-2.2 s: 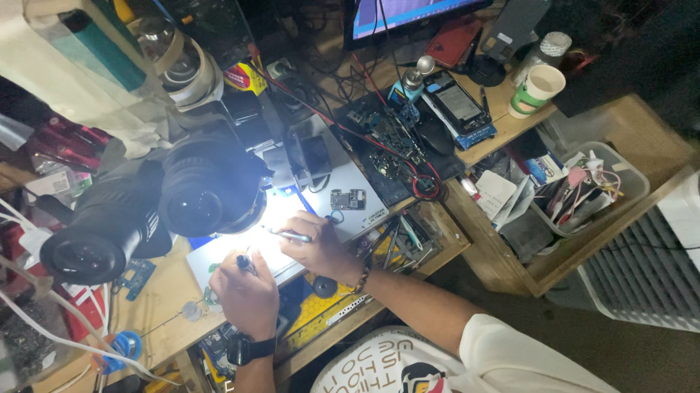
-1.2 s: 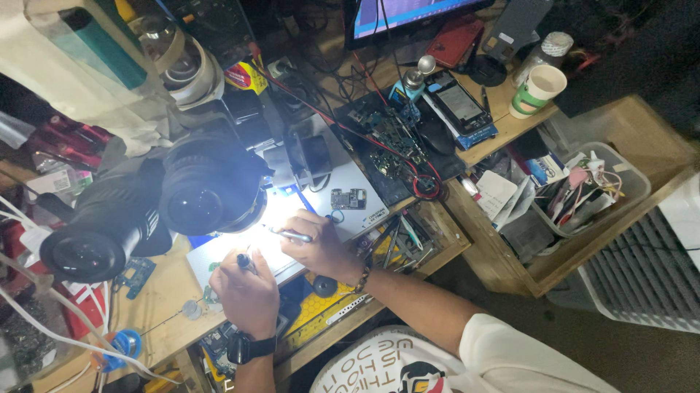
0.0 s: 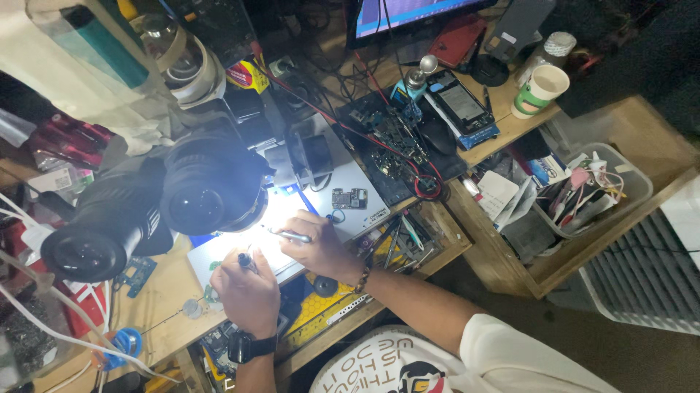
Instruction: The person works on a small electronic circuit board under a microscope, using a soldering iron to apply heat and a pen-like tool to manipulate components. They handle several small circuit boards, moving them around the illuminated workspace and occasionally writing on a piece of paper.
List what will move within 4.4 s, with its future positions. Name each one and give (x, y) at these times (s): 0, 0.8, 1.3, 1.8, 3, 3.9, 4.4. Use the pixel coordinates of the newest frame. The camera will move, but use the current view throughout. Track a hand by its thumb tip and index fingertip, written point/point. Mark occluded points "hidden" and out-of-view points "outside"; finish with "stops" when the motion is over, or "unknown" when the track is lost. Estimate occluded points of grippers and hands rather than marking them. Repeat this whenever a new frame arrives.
silver pen-like precision tool: (292, 236) (294, 228) (294, 227) (293, 226) (299, 221) (409, 212) (401, 230)
black syringe tube with green-white label: (246, 261) (245, 259) (244, 259) (244, 260) (245, 253) (257, 278) (266, 285)
left hand: (261, 251)/(237, 250) (260, 250)/(238, 251) (258, 249)/(237, 250) (259, 250)/(237, 250) (258, 245)/(239, 243) (271, 261)/(259, 265) (276, 274)/(262, 271)
right hand: (282, 243)/(281, 238) (283, 237)/(284, 233) (281, 234)/(282, 232) (280, 234)/(280, 230) (287, 229)/(286, 227) (398, 205)/(401, 198) (395, 220)/(391, 213)

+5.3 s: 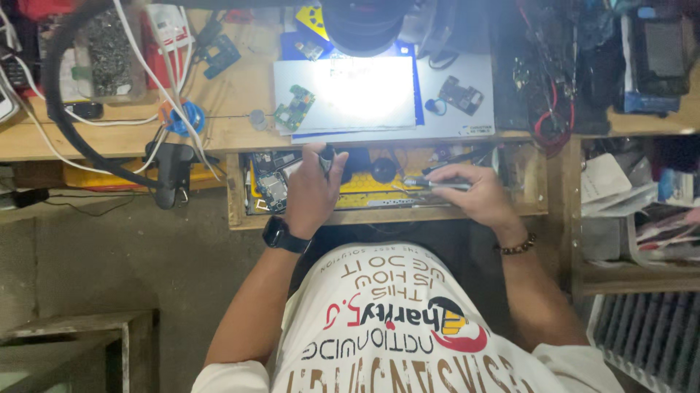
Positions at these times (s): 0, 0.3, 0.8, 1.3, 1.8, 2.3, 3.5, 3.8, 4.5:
silver pen-like precision tool: (440, 183) (420, 192) (420, 194) (420, 195) hidden hidden hidden hidden hidden
black syringe tube with green-white label: (326, 160) (320, 161) (315, 165) (317, 164) (314, 163) (319, 165) (320, 170) (322, 188) (353, 186)
small blue cap: (430, 105) (430, 105) (430, 105) (430, 105) (430, 105) (433, 109) (335, 155) hidden hidden
dark blue-green circuit board: (350, 72) (350, 72) (344, 78) (344, 80) (335, 115) stops
left hand: (344, 154)/(326, 147) (338, 159)/(326, 156) (334, 162)/(327, 150) (336, 165)/(329, 153) (332, 164)/(325, 153) (338, 165)/(329, 154) (342, 172)/(332, 156) (348, 189)/(345, 173) (366, 192)/(362, 178)
right hand: (437, 191)/(433, 179) (426, 194)/(424, 186) (355, 98)/(360, 65) (354, 95)/(364, 65) (356, 135)/(356, 97) (425, 111)/(428, 92) (344, 164)/(330, 150) (348, 180)/(339, 167) (366, 177)/(374, 174)

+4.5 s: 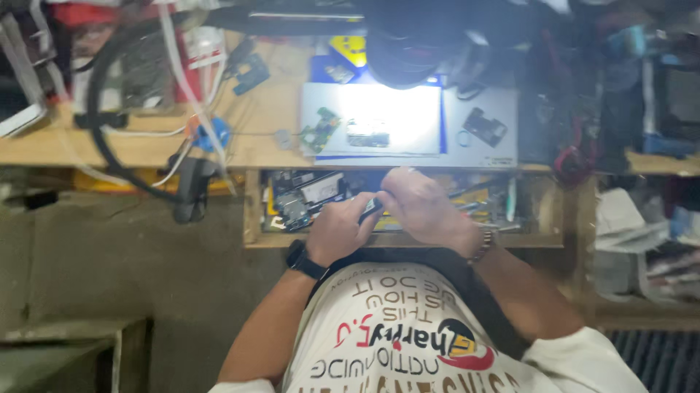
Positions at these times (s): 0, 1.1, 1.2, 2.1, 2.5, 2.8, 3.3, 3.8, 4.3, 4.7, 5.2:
black syringe tube with green-white label: (371, 206) (383, 225) stops
dark blue-green circuit board: (369, 132) (369, 132) (369, 132) (346, 136) (342, 135) (306, 126) (295, 115) stops
bright green notched circuit board: (319, 130) (295, 135) (296, 134) (292, 134) (275, 136) (268, 136) (332, 135) (358, 124) (361, 121) (365, 118) (377, 112)
left hand: (378, 211)/(374, 197) (301, 153)/(278, 134) (302, 154)/(279, 135) (300, 155)/(276, 137) (284, 158)/(256, 141) (275, 163)/(247, 146) (338, 152)/(320, 138) (359, 139)/(344, 130) (361, 138)/(346, 127) (363, 133)/(352, 118) (376, 130)/(365, 119)
right hand: (381, 197)/(388, 194) (402, 222)/(411, 211) (403, 218)/(413, 205) (364, 154)/(368, 120) (359, 152)/(364, 121) (321, 142)/(323, 108) (369, 134)/(376, 115) (373, 137)/(378, 121) (374, 137)/(378, 120) (376, 137)/(376, 117) (392, 130)/(393, 124)

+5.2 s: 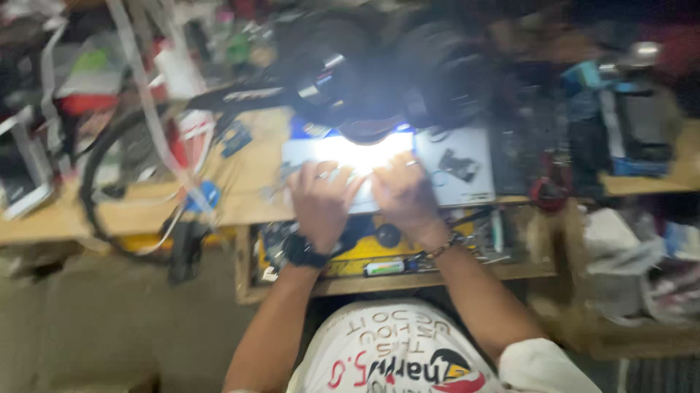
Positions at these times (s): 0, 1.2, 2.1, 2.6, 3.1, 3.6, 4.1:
right hand: (376, 178)/(375, 173) (374, 181)/(375, 170) (371, 180)/(370, 169) (368, 182)/(369, 168) (370, 182)/(370, 169) (372, 180)/(372, 167) (434, 195)/(435, 176)

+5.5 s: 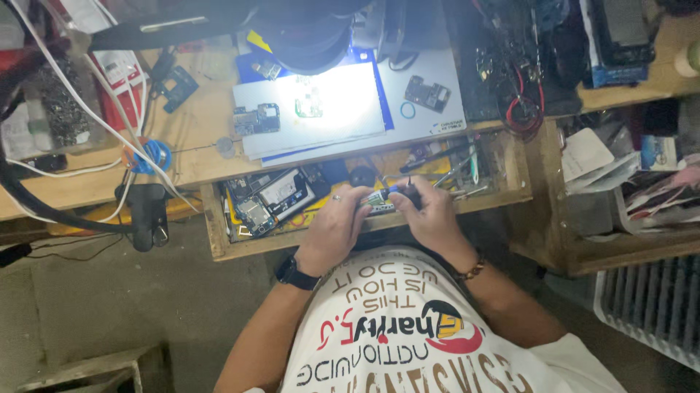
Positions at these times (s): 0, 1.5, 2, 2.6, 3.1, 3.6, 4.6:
silver pen-like precision tool: hidden (438, 127) (412, 188) (394, 185) (393, 183) (391, 183) (387, 184)
black syringe tube with green-white label: (377, 200) (316, 179) stops
small blue cap: (396, 193) (421, 132) stops
left hand: (371, 210)/(368, 192) (332, 184)/(326, 175) (325, 182)/(314, 171) (322, 187)/(310, 176) stops
right hand: (393, 195)/(400, 189) (431, 136)/(437, 110) (394, 190)/(378, 162) (365, 185)/(369, 170) (365, 183)/(369, 170) stops

